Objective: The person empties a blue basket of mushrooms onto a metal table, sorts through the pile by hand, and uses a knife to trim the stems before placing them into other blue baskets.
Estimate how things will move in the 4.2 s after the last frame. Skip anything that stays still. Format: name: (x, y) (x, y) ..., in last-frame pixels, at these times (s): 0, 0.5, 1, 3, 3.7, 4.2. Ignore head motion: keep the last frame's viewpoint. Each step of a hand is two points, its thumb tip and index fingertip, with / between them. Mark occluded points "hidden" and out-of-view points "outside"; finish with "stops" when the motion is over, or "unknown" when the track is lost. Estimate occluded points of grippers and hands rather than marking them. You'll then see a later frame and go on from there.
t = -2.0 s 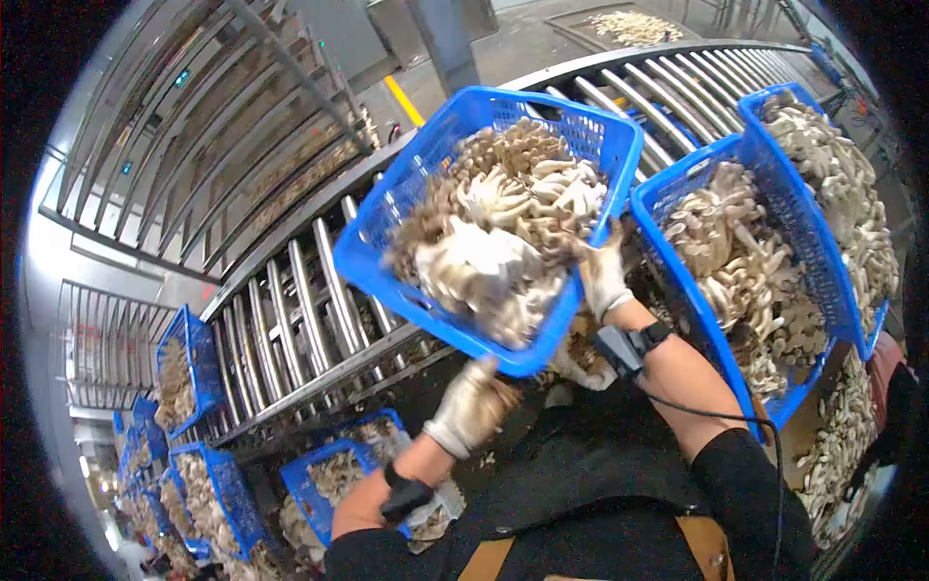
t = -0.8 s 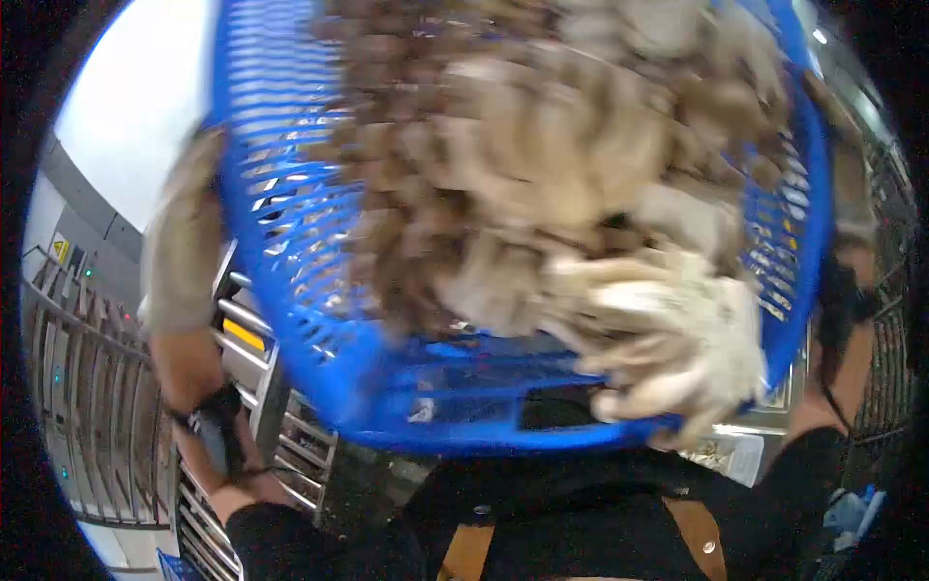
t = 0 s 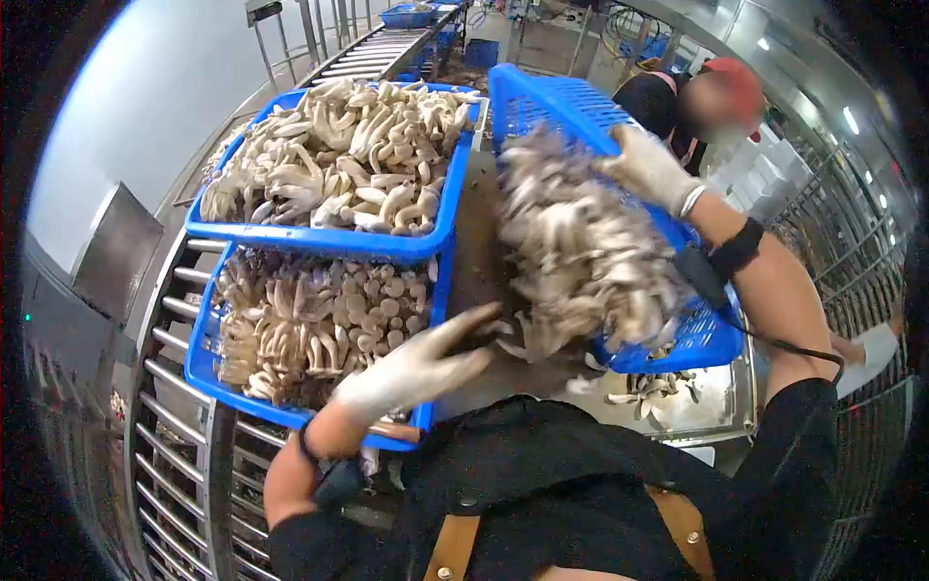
blue plastic basket: (617, 218) (603, 188) (667, 190) outside (246, 449) (269, 467)
pile of mushrooms: (581, 254) (526, 306) stops
left hand: (481, 362)/(493, 309) (433, 397)/(442, 364) (486, 415)/(476, 368) outside (286, 417)/(286, 413) (316, 426)/(312, 419)
right hand: (598, 164)/(614, 151) (630, 136)/(642, 119) (693, 136)/(703, 112) (479, 425)/(471, 421) (481, 425)/(474, 414) (502, 405)/(498, 399)

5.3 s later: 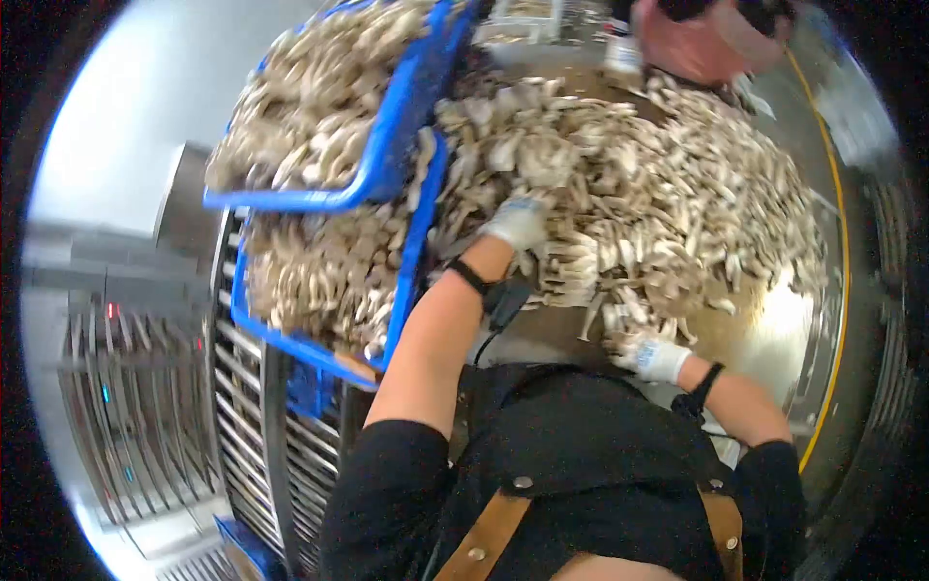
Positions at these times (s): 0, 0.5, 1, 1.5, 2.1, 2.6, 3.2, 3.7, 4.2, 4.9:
pile of mushrooms: (559, 203) (512, 236) (534, 227) (536, 234) (549, 241) (555, 229) (542, 211) (557, 211) (543, 202) (537, 200)
left hand: (544, 232)/(548, 205) (571, 321)/(573, 304) (601, 319)/(597, 302) (621, 322)/(619, 312) (629, 360)/(633, 346) (590, 342)/(591, 334) (610, 312)/(595, 282) (561, 304)/(572, 296) (530, 285)/(540, 270) (534, 272)/(552, 276)
right hand: (628, 362)/(617, 360) (595, 288)/(596, 270) (641, 317)/(643, 290) (640, 323)/(640, 299) (629, 338)/(624, 311) (631, 329)/(632, 298) (603, 266)/(594, 255) (604, 295)/(608, 276) (584, 285)/(586, 256) (597, 285)/(593, 267)

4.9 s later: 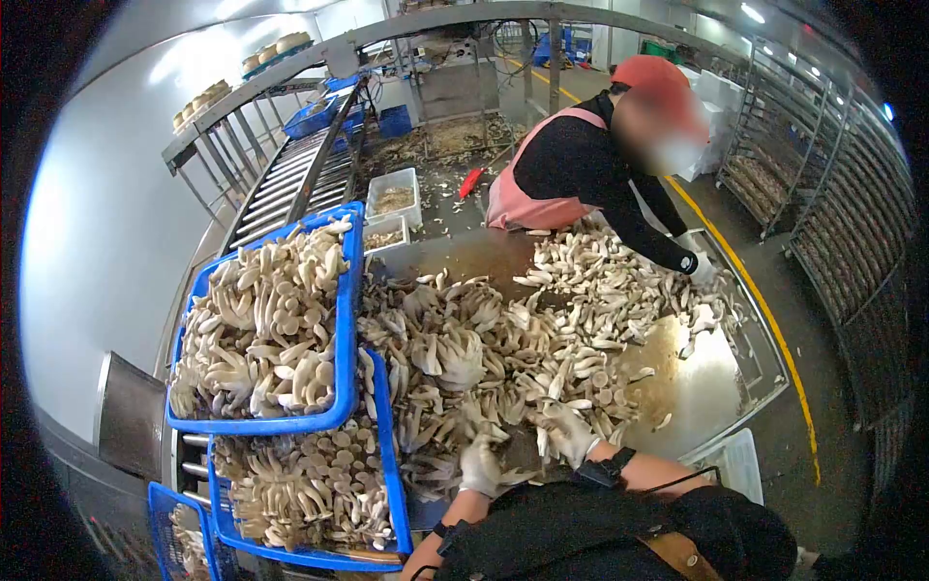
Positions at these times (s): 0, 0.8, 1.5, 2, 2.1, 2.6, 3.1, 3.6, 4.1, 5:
left hand: (490, 429)/(503, 427) (497, 449)/(478, 434) (485, 436)/(463, 415) (484, 425)/(469, 414) (489, 422)/(478, 413) (492, 460)/(497, 452) (495, 455)/(500, 453) (488, 457)/(485, 450) (466, 453)/(459, 449) (518, 435)/(496, 422)
right hand: (539, 417)/(530, 406) (570, 463)/(555, 447) (493, 413)/(488, 403) (560, 432)/(550, 421) (620, 459)/(609, 447) (503, 439)/(500, 424) (508, 439)/(503, 426) (505, 446)/(502, 437) (502, 415)/(498, 410) (610, 448)/(606, 444)

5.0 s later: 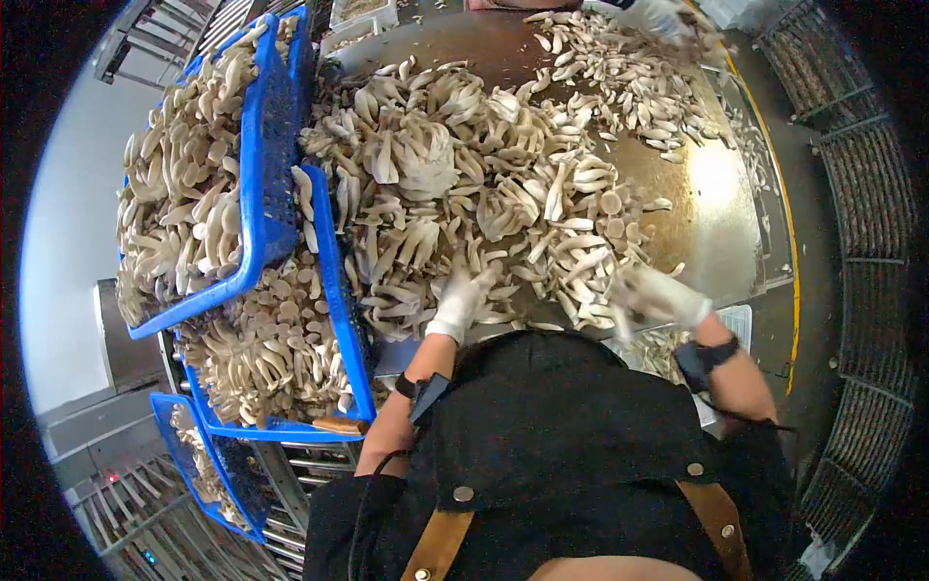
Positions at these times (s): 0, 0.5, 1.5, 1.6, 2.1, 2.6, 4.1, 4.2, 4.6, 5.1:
pile of mushrooms: (450, 196) (451, 189) (469, 199) (469, 200) (453, 191) (475, 195) (473, 205) (474, 199) stops
left hand: (497, 265)/(470, 244) (499, 232)/(498, 217) (554, 289)/(553, 278) (550, 286)/(550, 277) (473, 268)/(468, 261) (532, 239)/(533, 230) (530, 271)/(540, 259) (531, 264)/(539, 254) (509, 271)/(517, 255) (530, 279)/(527, 252)
right hand: (613, 300)/(608, 292) (555, 251)/(547, 228) (566, 254)/(570, 232) (555, 264)/(548, 243) (522, 215)/(508, 183) (546, 271)/(531, 219) (543, 261)/(533, 232) (537, 255)/(526, 225) (543, 253)/(526, 225) (546, 265)/(528, 245)

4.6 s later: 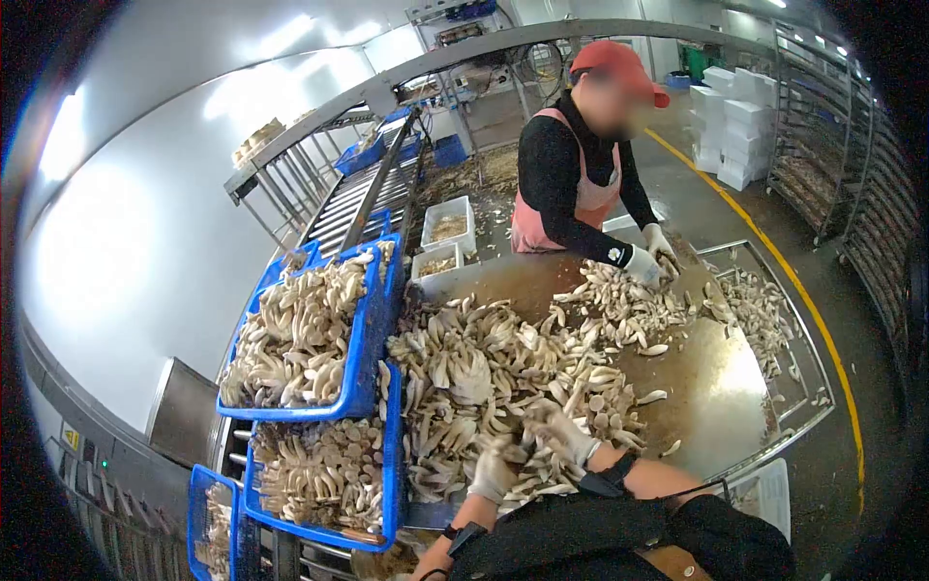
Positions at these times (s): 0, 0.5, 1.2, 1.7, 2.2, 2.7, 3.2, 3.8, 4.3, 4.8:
pile of mushrooms: (493, 399) (490, 396) (487, 404) (486, 384) (492, 379) (491, 381) (492, 389) (479, 385) (479, 399) (480, 403)
left hand: (516, 452)/(524, 442) (522, 453)/(524, 436) (527, 506)/(514, 468) (513, 424)/(498, 402) (545, 427)/(538, 392) (532, 408)/(551, 422) (532, 419)/(534, 405) (527, 430)/(516, 408) (566, 444)/(566, 429) (539, 484)/(543, 450)
right hand: (530, 434)/(522, 417) (533, 442)/(520, 429) (586, 462)/(582, 429) (545, 436)/(534, 401) (583, 383)/(587, 362) (554, 409)/(553, 380) (554, 424)/(550, 401) (546, 422)/(539, 402) (548, 419)/(536, 401) (607, 444)/(594, 409)

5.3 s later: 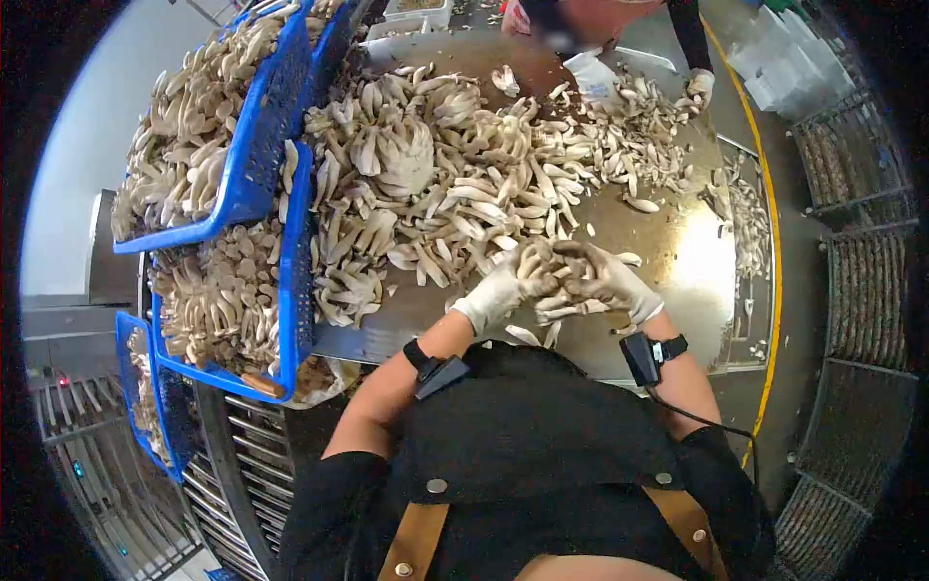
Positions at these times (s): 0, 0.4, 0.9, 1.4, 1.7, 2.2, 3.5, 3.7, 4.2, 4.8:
pile of mushrooms: (443, 189) (439, 195) (448, 198) (451, 192) (441, 194) (439, 196) (422, 195) (419, 194) (429, 194) (430, 201)
left hand: (547, 283)/(533, 241) (446, 262)/(454, 254) (471, 280)/(468, 252) (477, 273)/(483, 253) (472, 264)/(473, 241) (451, 236)/(449, 225) (504, 309)/(490, 264) (489, 293)/(493, 267) (482, 280)/(489, 258) (488, 289)/(493, 257)
right hand: (567, 282)/(561, 249) (558, 302)/(556, 260) (498, 305)/(493, 252) (502, 281)/(487, 252) (496, 267)/(495, 221) (566, 327)/(564, 301) (525, 256)/(510, 248) (510, 274)/(507, 233) (506, 266)/(505, 240) (562, 239)/(546, 234)

